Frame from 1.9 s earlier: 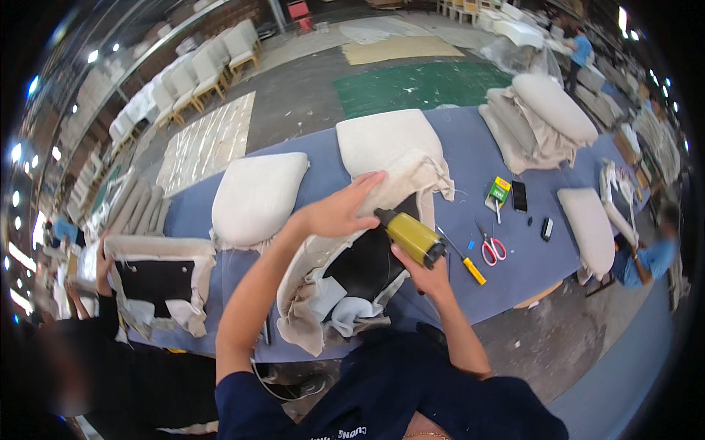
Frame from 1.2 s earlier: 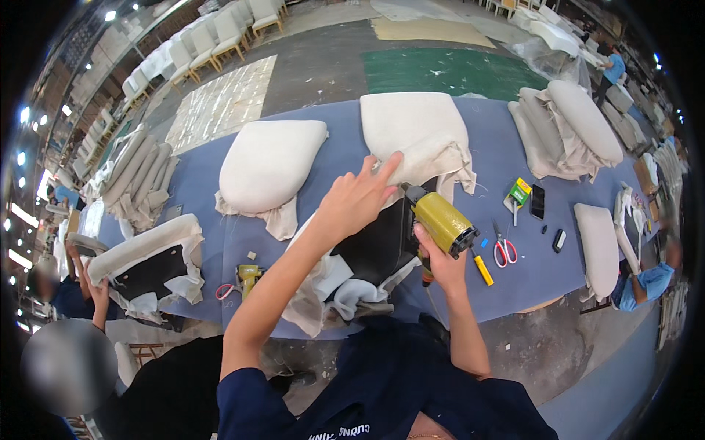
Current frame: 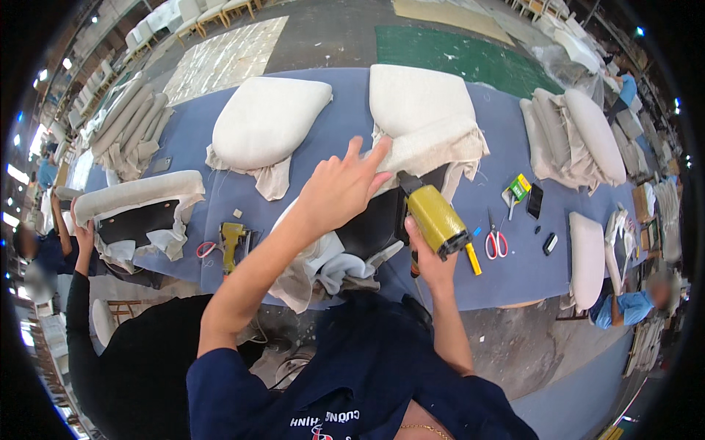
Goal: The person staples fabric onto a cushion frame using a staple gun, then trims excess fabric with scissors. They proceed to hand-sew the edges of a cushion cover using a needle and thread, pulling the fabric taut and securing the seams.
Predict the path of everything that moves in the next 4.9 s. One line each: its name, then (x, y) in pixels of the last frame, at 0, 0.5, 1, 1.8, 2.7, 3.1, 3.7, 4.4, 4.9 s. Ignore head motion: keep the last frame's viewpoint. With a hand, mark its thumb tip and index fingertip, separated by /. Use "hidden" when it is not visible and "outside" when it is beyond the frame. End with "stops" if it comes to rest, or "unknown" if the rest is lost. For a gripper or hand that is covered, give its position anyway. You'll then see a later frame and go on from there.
beige seat cushion with black base: (372, 218) (370, 224) (381, 219) (412, 256) (376, 239) (373, 268) stops
yellow pneumatic staple gun: (436, 221) (411, 245) (496, 248) (500, 253) stops
left hand: (384, 177)/(383, 143) (361, 198)/(396, 142) (347, 254)/(342, 205) (351, 254)/(352, 251) (339, 308)/(329, 302) (354, 314)/(348, 313) (394, 250)/(403, 227) (409, 192)/(411, 187) (362, 233)/(349, 216)
right hand: (405, 224)/(412, 218) (384, 246)/(391, 241) (488, 253)/(494, 240) (536, 203)/(531, 183) (463, 171)/(455, 169) (444, 254)/(450, 245) (431, 267)/(440, 262) (412, 209)/(414, 215) (420, 224)/(424, 238)

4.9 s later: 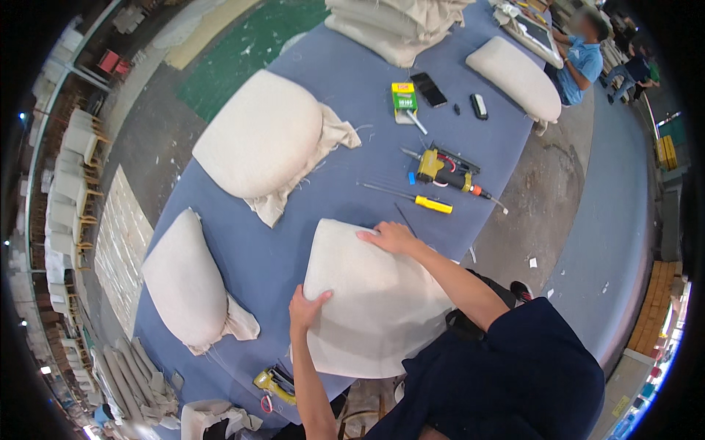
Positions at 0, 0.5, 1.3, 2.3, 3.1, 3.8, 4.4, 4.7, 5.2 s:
beige seat cushion with black base: (369, 299) (279, 302) (324, 323) (331, 301) (335, 299) (348, 308) (362, 301) stops
yellow pneumatic staple gun: (446, 172) (446, 172) (446, 172) (446, 172) (461, 159) (493, 198) stops
red and white scissors: (443, 167) (443, 167) (443, 167) (443, 167) (443, 167) (450, 179) (476, 328) (480, 330) (476, 325)
blue round stool: hidden hidden (511, 341) hidden (507, 304) stops
left hand: (331, 295)/(309, 288) (318, 412)/(219, 396) (422, 362)/(381, 354) (413, 331)/(390, 345) (424, 315)/(412, 319) (440, 302)/(435, 310) (447, 320)/(446, 311) (443, 318)/(443, 311) (439, 316)/(439, 315)
right hand: (360, 236)/(376, 234) (398, 224)/(359, 204) (482, 331)/(477, 323) (464, 274)/(464, 280) (452, 161)/(450, 146) (453, 185)/(446, 178) (477, 326)/(475, 338) (478, 322)/(482, 341) (469, 318)/(477, 336)

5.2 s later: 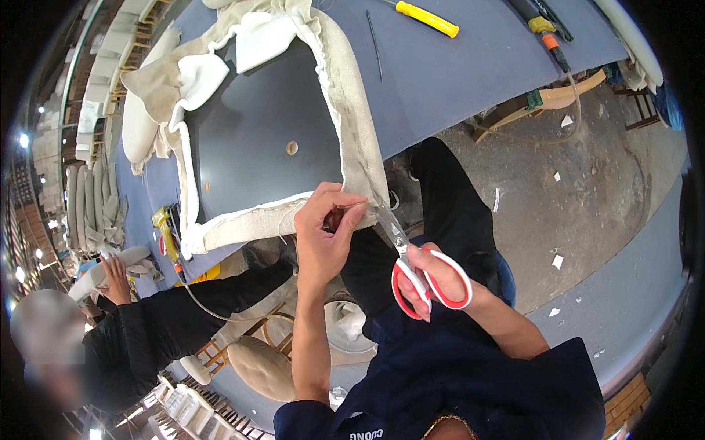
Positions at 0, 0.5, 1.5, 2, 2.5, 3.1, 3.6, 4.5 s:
beige seat cushion with black base: (267, 130) (267, 129) (262, 129) (264, 127) (268, 150) (268, 150) (268, 150) (281, 150)
red and white scissors: (416, 264) (414, 245) (415, 215) (430, 264) (461, 229) outside (465, 29) (465, 29)
white and beige fabric scrap: hidden hidden (362, 198) (368, 210) (238, 196) (346, 334) (345, 325) hidden
left hand: (360, 204)/(360, 201) (360, 200)/(360, 198) (360, 212)/(352, 215) (361, 219)/(359, 206) (236, 225)/(234, 208) (361, 336)/(359, 334) (311, 338)/(296, 340) (230, 249)/(214, 258)
right hand: (414, 244)/(415, 292) (406, 224)/(419, 272) (404, 193)/(421, 239) (427, 250)/(429, 293) (465, 211)/(449, 240) outside (429, 122)/(430, 78) (421, 160)/(425, 129)

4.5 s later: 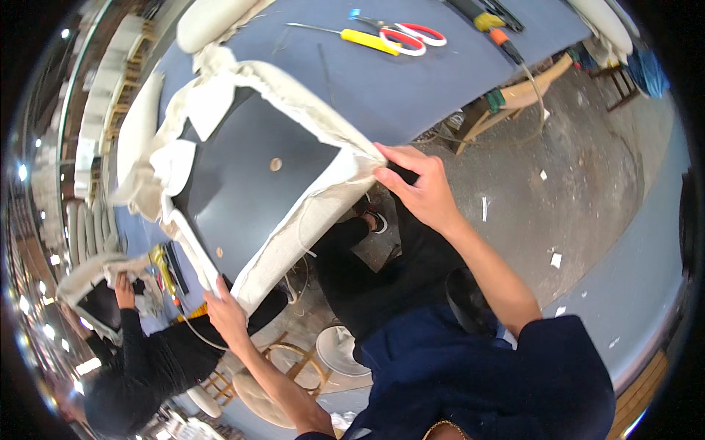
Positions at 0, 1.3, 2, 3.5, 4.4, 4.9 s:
beige seat cushion with black base: (253, 181) (282, 135) (278, 137) (272, 140) (254, 169) (262, 162)
left hand: (219, 276)/(207, 285) (371, 183)/(374, 169) (369, 161)/(368, 152) (371, 151)/(363, 150) (371, 138)/(370, 131) (374, 144)/(364, 139)
right hand: (379, 177)/(381, 147) (370, 189)/(373, 145) (372, 174)/(371, 148) (367, 168)/(368, 140) (378, 143)/(378, 122) (378, 147)/(377, 126)

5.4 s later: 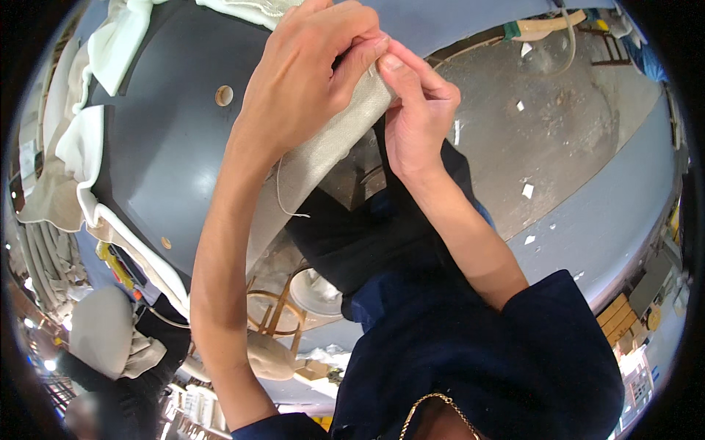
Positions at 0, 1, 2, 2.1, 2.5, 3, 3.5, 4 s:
beige seat cushion with black base: (182, 132) (165, 181) (170, 175) (167, 165) (155, 176) (149, 174) (158, 171) (166, 181)
yellow pneumatic staple gun: hidden hidden (506, 87) (503, 68) (562, 17) outside stops
left hand: (379, 48)/(359, 44) (381, 30)/(374, 28) (382, 29)/(382, 18) (379, 24)/(382, 7) (354, 21)/(336, 11) (350, 22)/(330, 21) (347, 9)/(334, 7) (333, 8)/(326, 3)

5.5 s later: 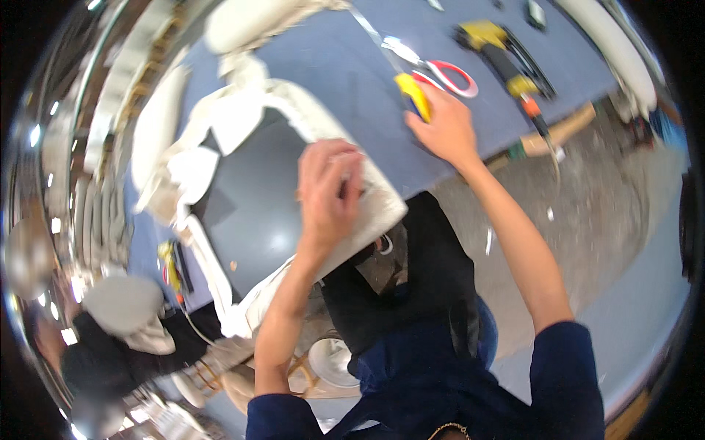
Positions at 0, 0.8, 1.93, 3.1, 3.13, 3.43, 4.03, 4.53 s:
beige seat cushion with black base: (264, 203) (178, 325) (284, 195) (124, 34) (119, 39) hidden hidden (26, 165)
yellow-handled screwdriver: (405, 86) (416, 82) (457, 97) (466, 178) (468, 169) (460, 130) (443, 84) (438, 10)
left hand: (357, 169)/(360, 164) outside (264, 311)/(274, 303) (117, 95)/(104, 100) (116, 100)/(106, 103) (74, 136)/(60, 120) unknown
right hand: (411, 115)/(419, 83) (426, 102)/(429, 74) (465, 122)/(461, 95) (459, 199)/(477, 202) (460, 191)/(477, 195) (448, 145)/(467, 155) (431, 90)/(438, 83) (428, 34)/(429, 42)

